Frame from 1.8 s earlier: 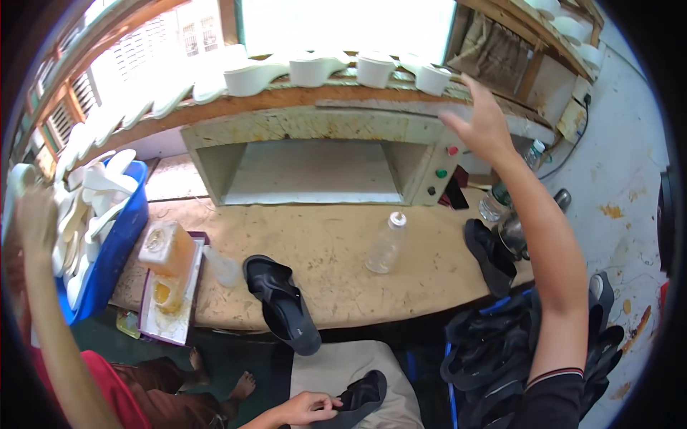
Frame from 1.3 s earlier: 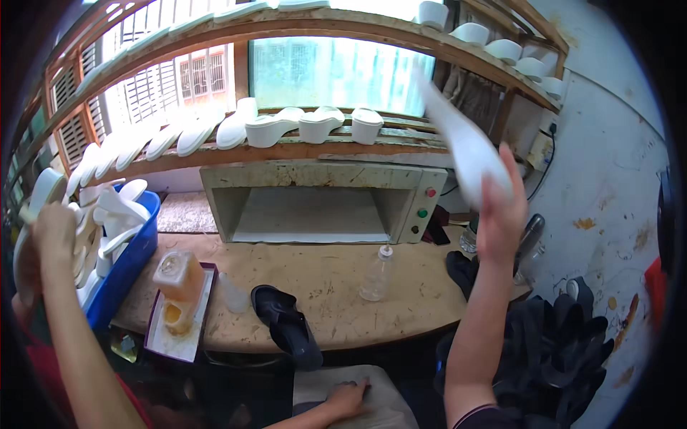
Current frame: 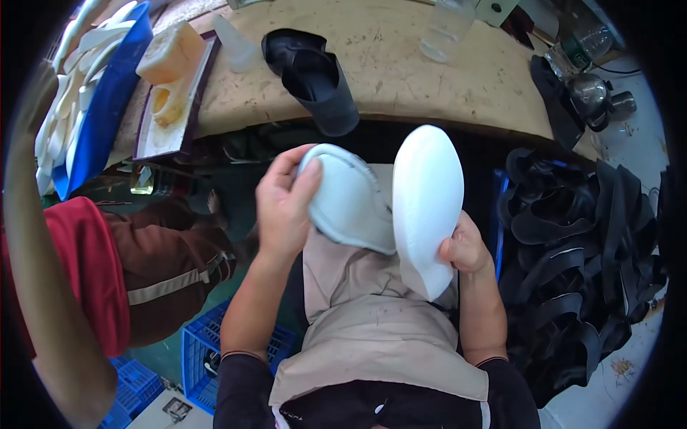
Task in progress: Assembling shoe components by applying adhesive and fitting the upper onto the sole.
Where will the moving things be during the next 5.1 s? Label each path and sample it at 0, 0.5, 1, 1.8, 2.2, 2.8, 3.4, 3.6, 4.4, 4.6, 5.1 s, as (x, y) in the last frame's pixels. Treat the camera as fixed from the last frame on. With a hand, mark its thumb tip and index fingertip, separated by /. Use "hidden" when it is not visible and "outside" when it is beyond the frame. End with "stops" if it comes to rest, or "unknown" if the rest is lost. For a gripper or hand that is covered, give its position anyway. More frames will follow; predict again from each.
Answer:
black cross-strap sandal upper: (348, 199) (342, 162) (327, 176) (351, 133) (365, 154) (371, 102) (336, 153) (335, 157) (325, 169) (327, 168) (343, 160)
white wedge sole: (427, 209) (383, 191) (366, 180) (358, 179) (346, 190) (401, 138) (378, 159) (373, 161) (353, 163) (356, 163) (364, 153)
left hand: (313, 164)/(317, 150) (323, 137)/(340, 137) (323, 135)/(339, 133) (312, 136)/(330, 130) (337, 163)/(347, 150) (320, 183)/(327, 155) (315, 120)/(330, 114) (316, 120)/(333, 117) (310, 126)/(327, 126) (311, 123)/(328, 122) (325, 112)/(339, 108)
right hand: (436, 253)/(412, 207) (392, 198)/(382, 198) (375, 182)/(370, 190) (367, 175)/(382, 184) (359, 190)/(383, 196) (493, 144)/(426, 100) (377, 189)/(367, 153) (370, 185)/(367, 154) (354, 182)/(351, 159) (356, 183)/(353, 156) (371, 179)/(367, 134)

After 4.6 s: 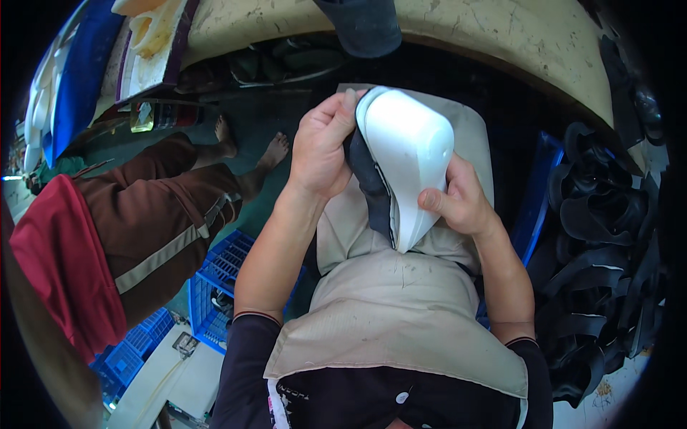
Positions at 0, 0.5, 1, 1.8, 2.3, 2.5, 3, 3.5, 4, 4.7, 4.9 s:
black cross-strap sandal upper: (368, 172) (400, 172) (403, 187) (397, 176) (383, 171) (379, 170) (387, 125) (387, 168) (385, 186) (349, 179) (340, 192)
white wedge sole: (408, 161) (433, 153) (444, 170) (431, 163) (418, 161) (413, 161) (448, 130) (331, 152) (343, 179) (312, 171) (306, 182)
left hand: (348, 95)/(375, 95) (377, 85)/(397, 78) (392, 87)/(410, 80) (408, 171)/(407, 156) (393, 184)/(397, 168) (386, 202)/(389, 166) (399, 215)/(378, 123) (328, 182)/(322, 142) (345, 186)/(343, 166) (311, 178)/(317, 166) (300, 180)/(314, 169)
right hand: (412, 204)/(405, 150) (439, 207)/(436, 126) (449, 229)/(445, 122) (431, 210)/(416, 162) (405, 207)/(401, 157) (402, 202)/(403, 154) (429, 210)/(438, 135) (457, 194)/(451, 146) (379, 201)/(379, 180) (344, 244)/(346, 199) (341, 246)/(336, 214)

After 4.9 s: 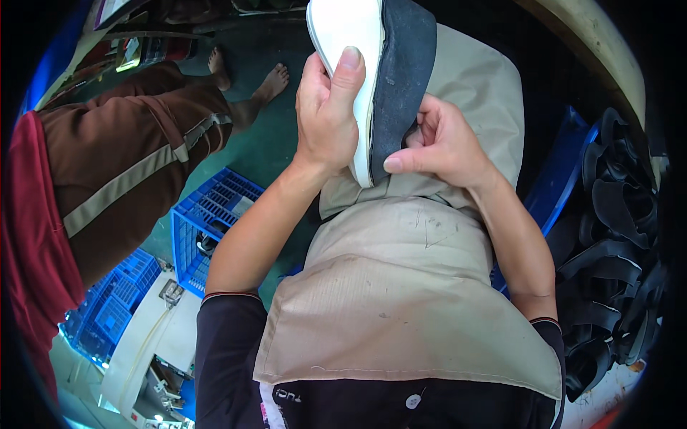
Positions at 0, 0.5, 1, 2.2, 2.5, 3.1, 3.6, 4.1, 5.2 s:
black cross-strap sandal upper: (401, 86) (395, 18) hidden (329, 18) (321, 18) (322, 16) (353, 49) (362, 98) (430, 86)
white wedge sole: (349, 64) outside hidden outside outside outside outside (366, 1) outside
clear needle-tip glue bottle: hidden hidden hidden hidden hidden (591, 32) (590, 48) (579, 52) (620, 81)
left hand: (346, 53)/(359, 54) (285, 19)/(323, 1) unknown
right hand: (392, 169)/(383, 123) (393, 189)/(370, 124) unknown

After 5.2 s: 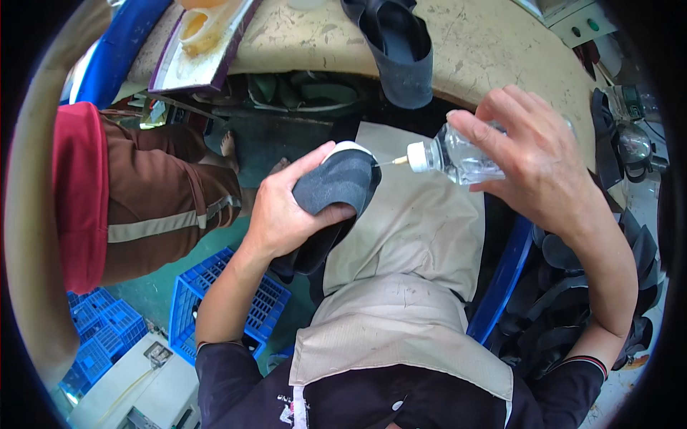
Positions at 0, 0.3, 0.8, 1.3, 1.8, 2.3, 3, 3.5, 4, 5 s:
black cross-strap sandal upper: (333, 204) (344, 195) (388, 158) (377, 181) (377, 195) (394, 177) (386, 208) (423, 257) (449, 212) (438, 212)
white wedge sole: (348, 147) (371, 127) (400, 63) (373, 125) (378, 134) (390, 117) (388, 160) (424, 220) hidden hidden
clear needle-tip glue bottle: (467, 154) (499, 135) (565, 50) (538, 47) stops
black cross-strap sandal upper: (394, 48) (394, 48) (394, 48) (394, 48) (376, 66) (431, 10) stops
left hand: (343, 214)/(331, 153) (352, 209)/(342, 134) (386, 158)/(364, 82) (382, 191)/(356, 136) (355, 197)/(365, 139) (372, 173)/(379, 121) (378, 185)/(379, 169) (411, 255)/(414, 239) (434, 184)/(438, 181) (433, 215)/(416, 173)
right hand: (486, 168)/(462, 119) (519, 166)/(519, 94) (569, 43)/(588, 35) (389, 179)/(392, 121) (421, 109)/(405, 67) (434, 137)/(438, 64) (397, 189)/(393, 165) (439, 234)/(437, 214) (474, 190)/(464, 185) (421, 141)/(418, 139)

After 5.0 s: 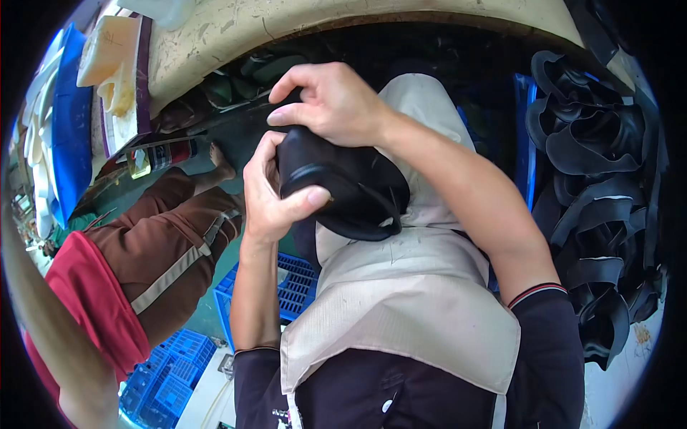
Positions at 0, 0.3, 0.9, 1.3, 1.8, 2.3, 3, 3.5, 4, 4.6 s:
black cross-strap sandal upper: (341, 182) (314, 184) (262, 199) (274, 238) (246, 225) (243, 149) (287, 181) (297, 208) (295, 202) (297, 201)
white wedge sole: hidden hidden hidden (259, 211) (234, 144) (211, 63) (260, 116) hidden hidden hidden
left hand: (324, 196)/(301, 146) (285, 191)/(270, 158) (224, 151)/(246, 168) (234, 183)/(244, 207) (253, 249)/(217, 197) (280, 258)/(269, 225) (246, 143)/(238, 129) (249, 182)/(244, 167) (268, 166)/(287, 163) (226, 161)/(273, 149)
right hand: (278, 113)/(284, 108) (278, 126)/(285, 129) (292, 264)/(248, 159) (305, 258)/(251, 204) (274, 257)/(231, 162) (245, 147)/(236, 77) (285, 147)/(260, 117) (303, 170)/(288, 153) (261, 132)/(276, 149) (262, 139)/(299, 153)

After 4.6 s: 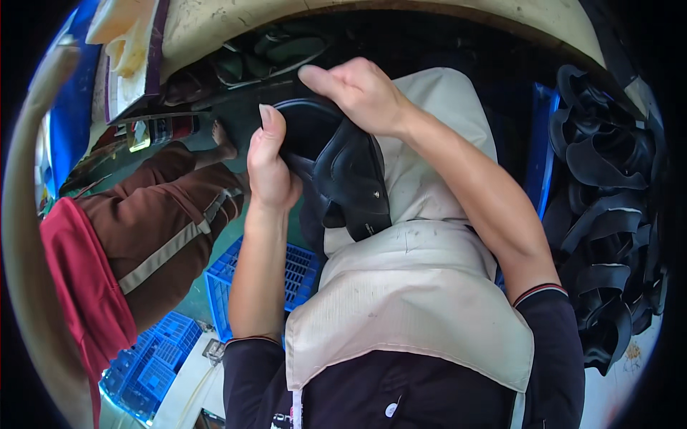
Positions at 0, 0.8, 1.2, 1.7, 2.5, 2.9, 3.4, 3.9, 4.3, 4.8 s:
black cross-strap sandal upper: (338, 166) (326, 156) (292, 157) (285, 184) (255, 196) (198, 211) (193, 221) (205, 211) (268, 149) (312, 135)
left hand: (258, 107)/(316, 102) (234, 128)/(289, 109) (224, 130)/(261, 124) (224, 167)/(249, 161) (198, 197)/(229, 178) (150, 226)/(210, 181) (154, 232)/(213, 184) (169, 214)/(216, 163) (203, 127)/(285, 93) (290, 138)/(292, 125)
right hand: (308, 87)/(346, 113) (321, 95)/(318, 109) (337, 178)/(346, 178) (332, 194)/(340, 183) (246, 159)/(276, 173) (183, 158)/(192, 164) (169, 196)/(176, 190) (194, 239)/(177, 188) (255, 123)/(244, 100) (304, 101)/(299, 96)

